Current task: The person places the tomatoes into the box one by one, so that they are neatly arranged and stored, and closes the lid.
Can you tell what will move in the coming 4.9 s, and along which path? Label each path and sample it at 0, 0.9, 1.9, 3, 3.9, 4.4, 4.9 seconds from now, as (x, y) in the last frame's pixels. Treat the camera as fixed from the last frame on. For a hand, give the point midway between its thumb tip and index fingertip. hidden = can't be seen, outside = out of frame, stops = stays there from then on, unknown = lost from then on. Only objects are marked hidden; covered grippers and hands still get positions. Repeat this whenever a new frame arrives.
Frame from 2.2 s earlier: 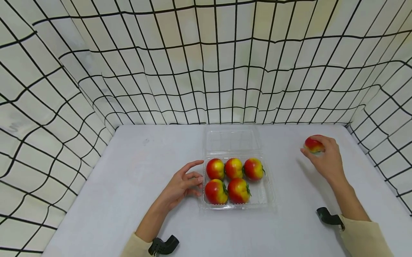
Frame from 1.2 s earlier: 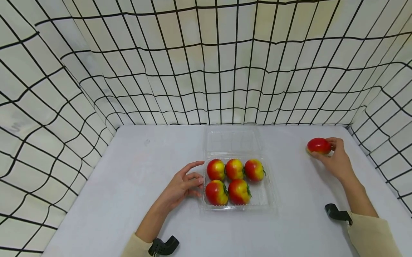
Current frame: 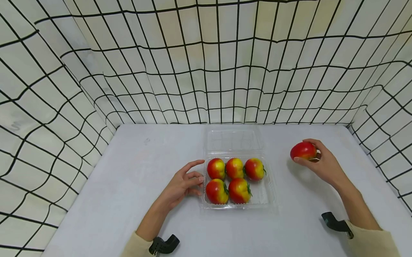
red and yellow tomato: (303, 152) (286, 159) (270, 169) (265, 177) (262, 185) stops
right hand: (291, 150) (272, 157) (260, 166) (257, 175) (253, 182) (251, 186) (251, 187)

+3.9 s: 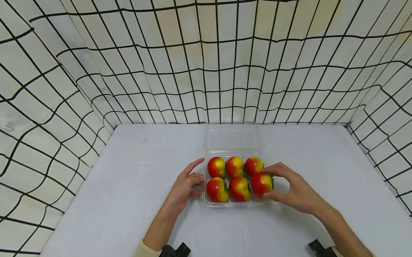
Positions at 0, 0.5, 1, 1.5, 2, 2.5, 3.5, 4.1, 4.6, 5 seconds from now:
right hand: (252, 183) (251, 187) (251, 187) (250, 186) (250, 187) (255, 175) (262, 152) (258, 151) stops

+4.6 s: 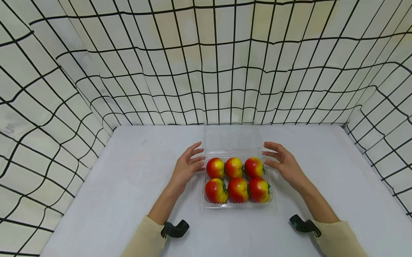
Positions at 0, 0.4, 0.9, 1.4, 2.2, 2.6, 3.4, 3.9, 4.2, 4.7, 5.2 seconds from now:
clear plastic box with hinged lid: (236, 173) (236, 174) (236, 172) (236, 172) (236, 172) (237, 171) (237, 171) (237, 168) (237, 164) (235, 160) (235, 157)
left hand: (195, 151) (196, 152) (195, 150) (195, 148) (194, 139) (193, 130) (192, 127) (192, 129) (191, 128) (192, 134) (195, 145)
right hand: (256, 152) (257, 152) (257, 148) (258, 140) (258, 137) (259, 136) (265, 129) (270, 125) (270, 130) (268, 142) (266, 149)

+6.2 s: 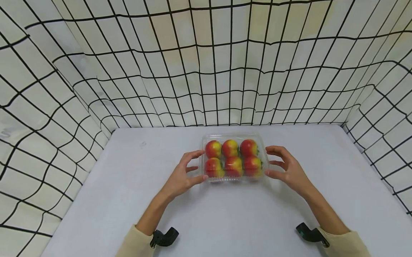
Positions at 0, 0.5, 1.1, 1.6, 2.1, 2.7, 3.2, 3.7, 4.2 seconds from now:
right hand: (258, 160) (257, 163) (257, 166) stops

